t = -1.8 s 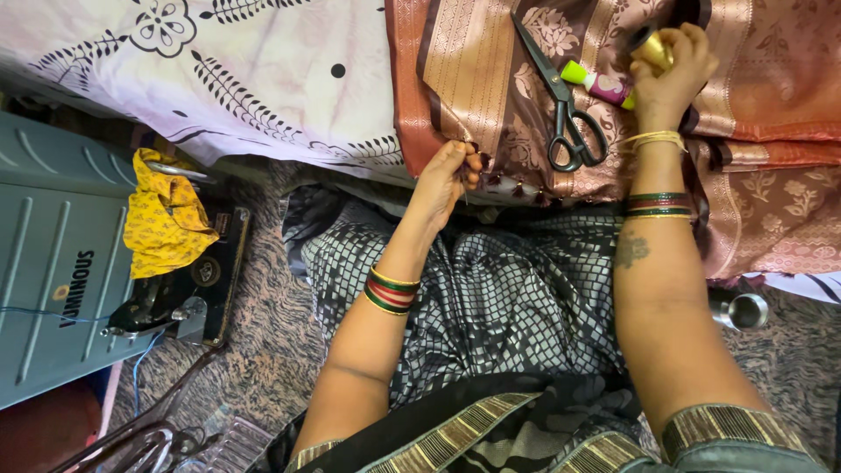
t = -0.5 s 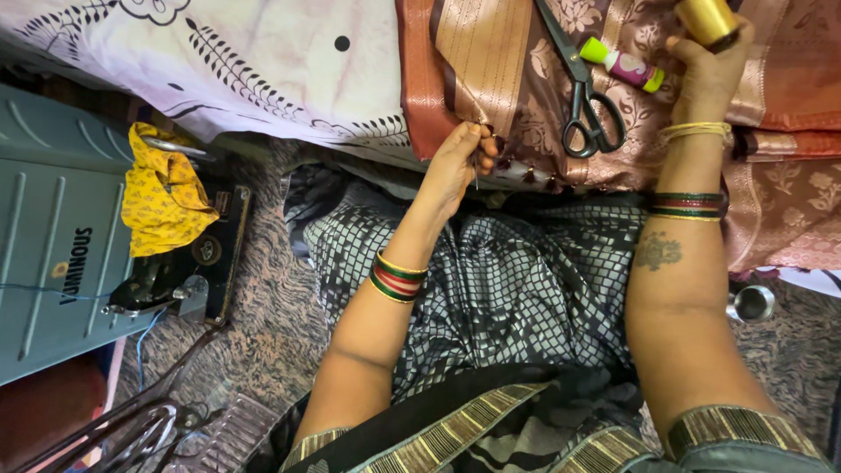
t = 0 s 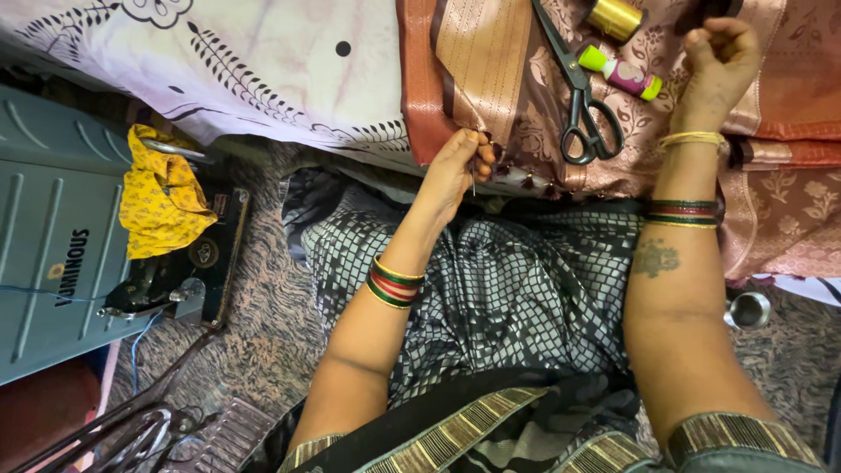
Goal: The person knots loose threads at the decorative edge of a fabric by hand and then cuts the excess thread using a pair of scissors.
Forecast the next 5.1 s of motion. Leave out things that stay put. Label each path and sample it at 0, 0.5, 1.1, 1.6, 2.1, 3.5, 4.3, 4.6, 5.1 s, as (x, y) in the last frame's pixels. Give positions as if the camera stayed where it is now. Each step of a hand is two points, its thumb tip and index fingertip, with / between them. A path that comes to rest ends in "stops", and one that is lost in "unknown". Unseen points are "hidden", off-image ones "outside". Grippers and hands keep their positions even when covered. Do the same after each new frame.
black scissors: (578, 84) (578, 84) (578, 84) (578, 84) (578, 84) (601, 183) (549, 196) (549, 181) (548, 177)
copper-brown saree with tasselled edge: (631, 105) (627, 109) (624, 111) (619, 105) (622, 111) (631, 122) (613, 122) stops
strand of gold thread: (473, 113) (468, 114) (460, 137) (452, 160) (453, 192) hidden (473, 125) stops
left hand: (471, 134)/(484, 143) (469, 134)/(482, 143) (457, 132)/(468, 140) (449, 124)/(463, 132) (462, 128)/(467, 141) (454, 120)/(463, 129) (444, 126)/(451, 136) (448, 129)/(460, 138) (449, 131)/(463, 140)
right hand: (691, 32)/(712, 27) (656, 37)/(668, 29) (639, 60)/(641, 13) (474, 203)/(468, 156) (475, 227)/(461, 208) (667, 224)/(632, 221) (603, 235)/(551, 208) (600, 222)/(549, 196) (587, 220)/(551, 191)

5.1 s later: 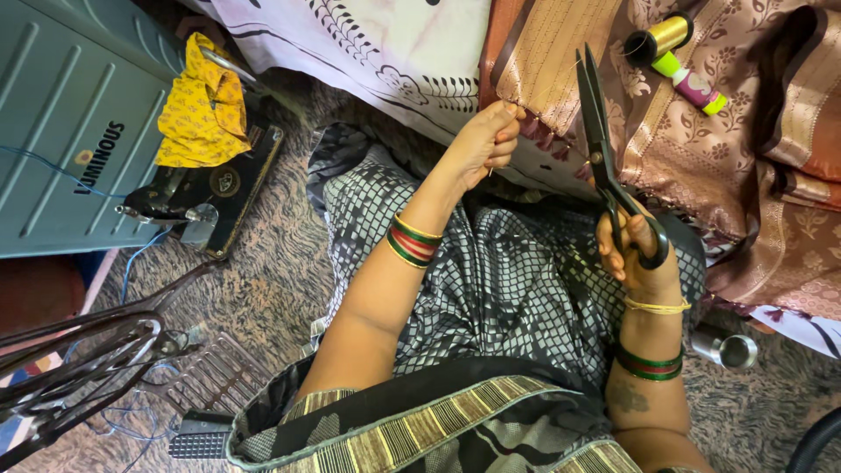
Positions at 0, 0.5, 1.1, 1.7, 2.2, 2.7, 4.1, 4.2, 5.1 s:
black scissors: (605, 168) (729, 124) (707, 125) stops
copper-brown saree with tasselled edge: (683, 131) (671, 131) (669, 128) (656, 126) (657, 120) (643, 116) (635, 109) stops
strand of gold thread: (541, 105) (527, 149) (532, 155) (533, 143) (548, 141) (516, 143) (504, 133) stops
left hand: (510, 105)/(520, 118) (510, 103)/(520, 114) (513, 110)/(522, 123) (513, 116)/(523, 127) (504, 122)/(515, 133) (508, 149)/(520, 154) (491, 133)/(499, 136) (498, 142)/(505, 135) (503, 133)/(515, 138)
right hand: (640, 215)/(600, 185) (706, 161)/(704, 162) (577, 136)/(560, 135) (565, 153)/(560, 150) (606, 130)/(603, 125) (528, 139)/(528, 135) (517, 135)/(518, 127) (519, 129)/(526, 119) (510, 138)/(516, 120)

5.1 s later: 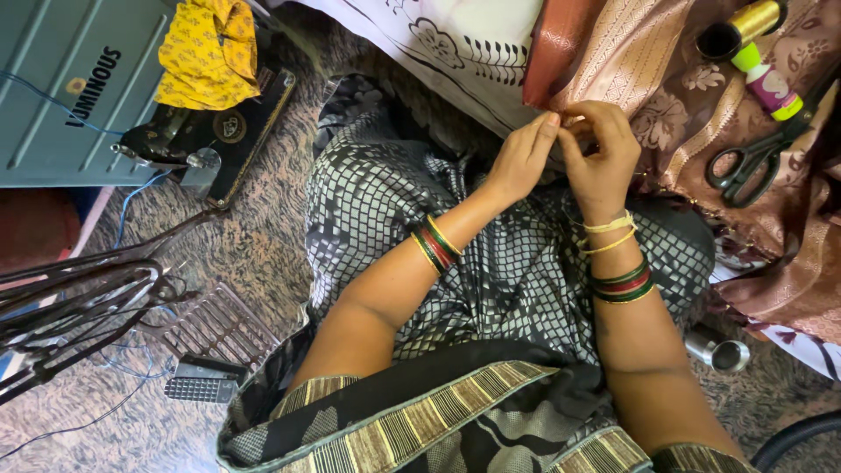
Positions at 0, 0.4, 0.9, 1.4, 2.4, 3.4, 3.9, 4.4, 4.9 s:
strand of gold thread: (555, 122) (555, 124) (562, 124) (568, 124) (529, 122) (549, 102) (579, 133) (535, 181) hidden
left hand: (551, 118)/(559, 125) (543, 110)/(546, 133) (554, 117)/(553, 128) (542, 123)/(557, 131) (555, 121)/(552, 149) (555, 127)/(552, 124) (550, 120)/(556, 128) (538, 122)/(548, 136) (554, 122)/(560, 126)
right hand: (560, 127)/(573, 108) (562, 135)/(569, 120) (564, 128)/(569, 125) (589, 111)/(592, 115) (561, 139)/(553, 138) (565, 126)/(568, 111) (604, 143)/(607, 150) (541, 129)/(533, 136) (545, 156)/(546, 154)

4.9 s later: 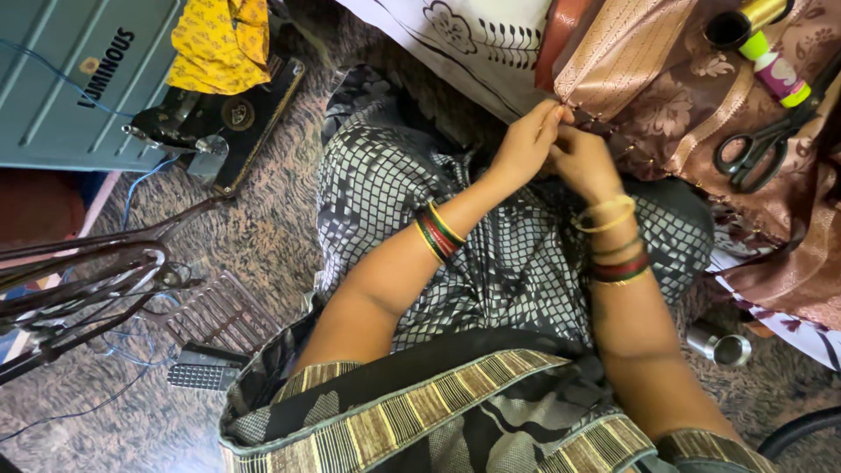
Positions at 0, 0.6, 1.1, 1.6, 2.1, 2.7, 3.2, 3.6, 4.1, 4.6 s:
strand of gold thread: hidden hidden (533, 175) (562, 133) hidden hidden hidden (545, 85) (540, 138) (536, 179)
left hand: (559, 112)/(565, 117) (554, 115)/(557, 114) (545, 119)/(553, 132) (560, 116)/(564, 115) (558, 120)/(560, 112) (559, 122)/(563, 139) (574, 118)/(584, 119) (564, 123)/(571, 107) (562, 115)/(560, 112) (554, 112)/(578, 117)
right hand: (549, 148)/(549, 146) (571, 120)/(572, 116) (532, 120)/(522, 120) (555, 163)/(553, 169) (570, 126)/(562, 107) (562, 121)/(547, 135) (554, 145)/(553, 147) (573, 126)/(574, 116) (584, 121)/(585, 123) (526, 118)/(514, 129)

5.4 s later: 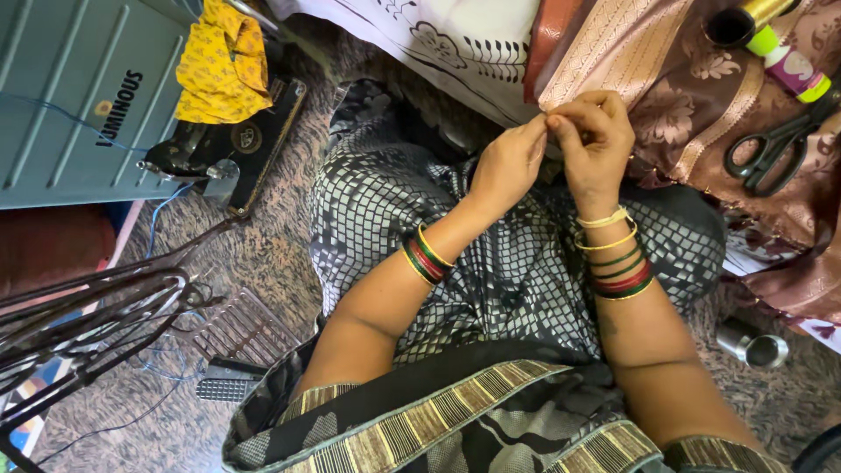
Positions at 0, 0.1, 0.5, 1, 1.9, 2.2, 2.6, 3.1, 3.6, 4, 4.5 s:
strand of gold thread: (525, 195) (525, 195) (525, 197) (535, 162) (526, 184) (523, 191) hidden hidden hidden (564, 111) (557, 111)
left hand: (545, 135)/(552, 116) (547, 131)/(550, 119) (541, 128)/(554, 144) (555, 133)/(558, 123) (550, 126)/(556, 142) (533, 125)/(561, 126) (543, 134)/(553, 126) (540, 136)/(545, 127) (541, 135)/(544, 117) (537, 124)/(542, 120) (540, 129)/(551, 148)
right hand: (550, 116)/(559, 109) (558, 117)/(561, 120) (530, 144)/(521, 142) (559, 188)/(557, 190) (558, 140)/(552, 139) (531, 138)/(523, 141) (557, 144)/(553, 143) (538, 127)/(542, 97) (549, 120)/(546, 103) (550, 130)/(551, 125) (556, 147)/(554, 148)

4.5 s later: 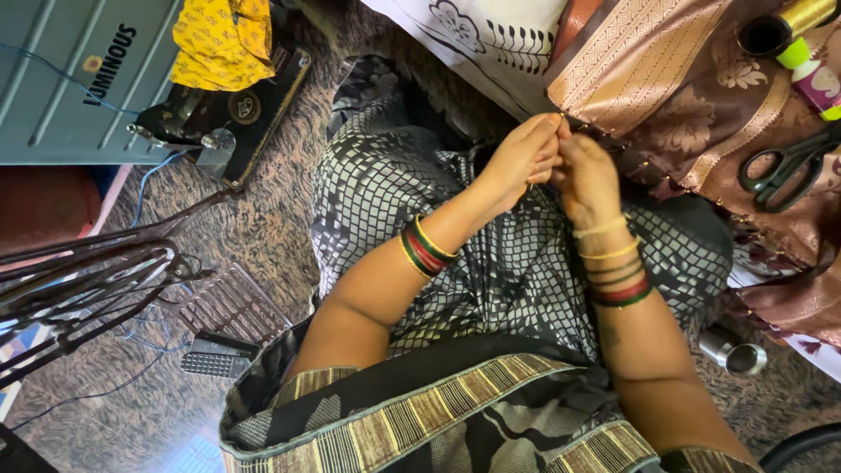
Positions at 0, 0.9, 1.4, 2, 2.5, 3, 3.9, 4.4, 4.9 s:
strand of gold thread: (573, 99) (561, 100) (566, 105) (572, 110) (566, 110) hidden hidden (551, 99) hidden
left hand: (553, 118)/(563, 137) (559, 123)/(568, 115) (555, 132)/(564, 111) (558, 117)/(574, 120) (556, 120)/(559, 108) (562, 120)/(565, 107) (563, 132)/(566, 114) (521, 89)/(508, 71) (558, 87)/(566, 38)
right hand: (566, 137)/(563, 138) (575, 149)/(577, 145) (556, 124)/(559, 122) (598, 108)/(599, 101) (578, 118)/(581, 112) (598, 110)/(594, 103) (581, 113)/(584, 112) (569, 99)/(568, 99) (568, 101)/(570, 99)

